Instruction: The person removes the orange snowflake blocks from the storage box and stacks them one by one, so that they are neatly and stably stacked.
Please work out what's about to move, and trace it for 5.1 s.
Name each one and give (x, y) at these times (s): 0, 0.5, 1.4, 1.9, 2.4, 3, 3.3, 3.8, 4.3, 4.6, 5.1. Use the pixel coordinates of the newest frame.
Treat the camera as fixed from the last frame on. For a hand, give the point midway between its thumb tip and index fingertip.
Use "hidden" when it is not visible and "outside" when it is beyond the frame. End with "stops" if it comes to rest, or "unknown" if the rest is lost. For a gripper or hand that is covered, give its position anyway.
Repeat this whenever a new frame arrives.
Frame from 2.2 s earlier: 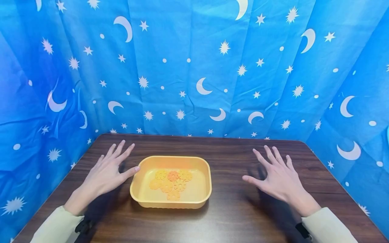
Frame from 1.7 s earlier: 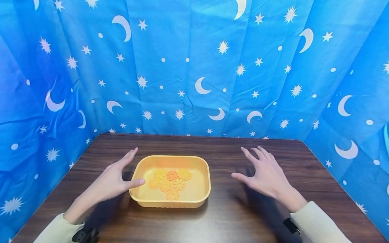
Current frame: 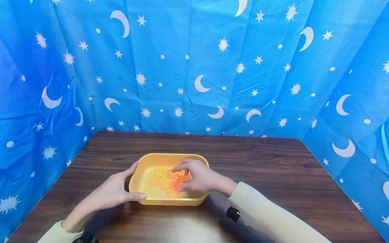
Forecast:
orange snowflake block: (172, 194) (172, 194) (171, 193) (171, 194) (171, 194) (172, 192) (173, 191) (172, 192) (172, 187) (173, 182) (184, 174)
right hand: (178, 180) (177, 183) (175, 193) (176, 194) (176, 194) (177, 192) (177, 191) (177, 192) (177, 186) (178, 181) (188, 173)

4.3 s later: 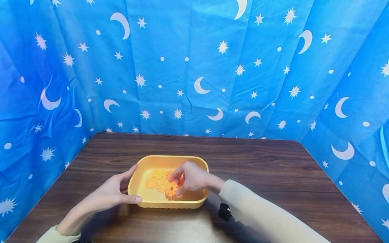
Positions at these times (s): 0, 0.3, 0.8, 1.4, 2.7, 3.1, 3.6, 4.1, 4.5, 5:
orange snowflake block: (171, 189) (173, 184) (183, 176) (205, 169) (233, 175) (234, 178) stops
right hand: (176, 188) (177, 183) (187, 175) (209, 170) (237, 176) (238, 178) (237, 179) (237, 180) (237, 179) (230, 176)

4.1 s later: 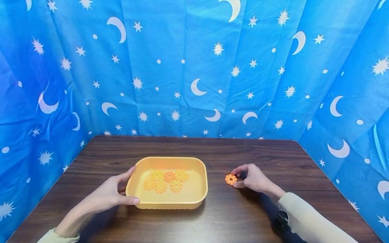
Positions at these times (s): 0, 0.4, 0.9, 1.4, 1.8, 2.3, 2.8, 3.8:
right hand: (235, 180) (234, 179) (227, 177) (215, 176) (202, 176) (188, 178) (179, 182) (178, 186)

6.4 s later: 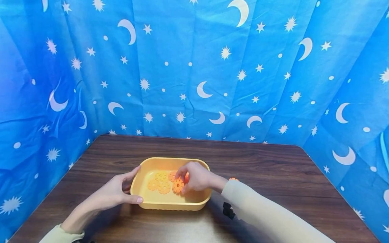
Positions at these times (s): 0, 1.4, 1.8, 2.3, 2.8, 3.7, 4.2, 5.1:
orange snowflake block: (178, 186) (197, 177) (207, 174) (224, 175) (234, 179) stops
right hand: (181, 186) (201, 176) (210, 175) (227, 174) (237, 180) (238, 183) stops

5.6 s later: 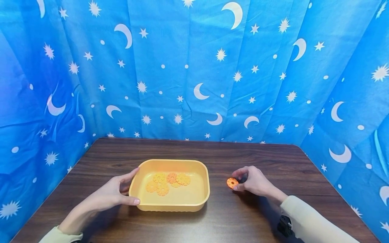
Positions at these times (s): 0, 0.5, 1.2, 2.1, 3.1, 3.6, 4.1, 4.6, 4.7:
right hand: (235, 182) (224, 177) (202, 178) (178, 184) (168, 189) (166, 190) (168, 191) stops

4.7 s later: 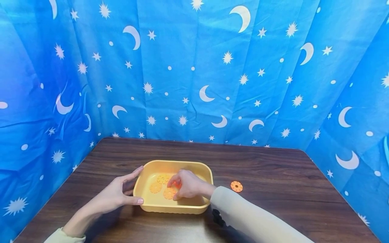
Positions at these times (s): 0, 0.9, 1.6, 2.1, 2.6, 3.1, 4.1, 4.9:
orange snowflake block: (170, 194) (171, 194) (169, 198) (169, 199) (172, 196) (171, 196) (189, 185) (218, 179)
right hand: (173, 194) (175, 193) (174, 194) (172, 199) (174, 197) (176, 196) (192, 186) (220, 180)

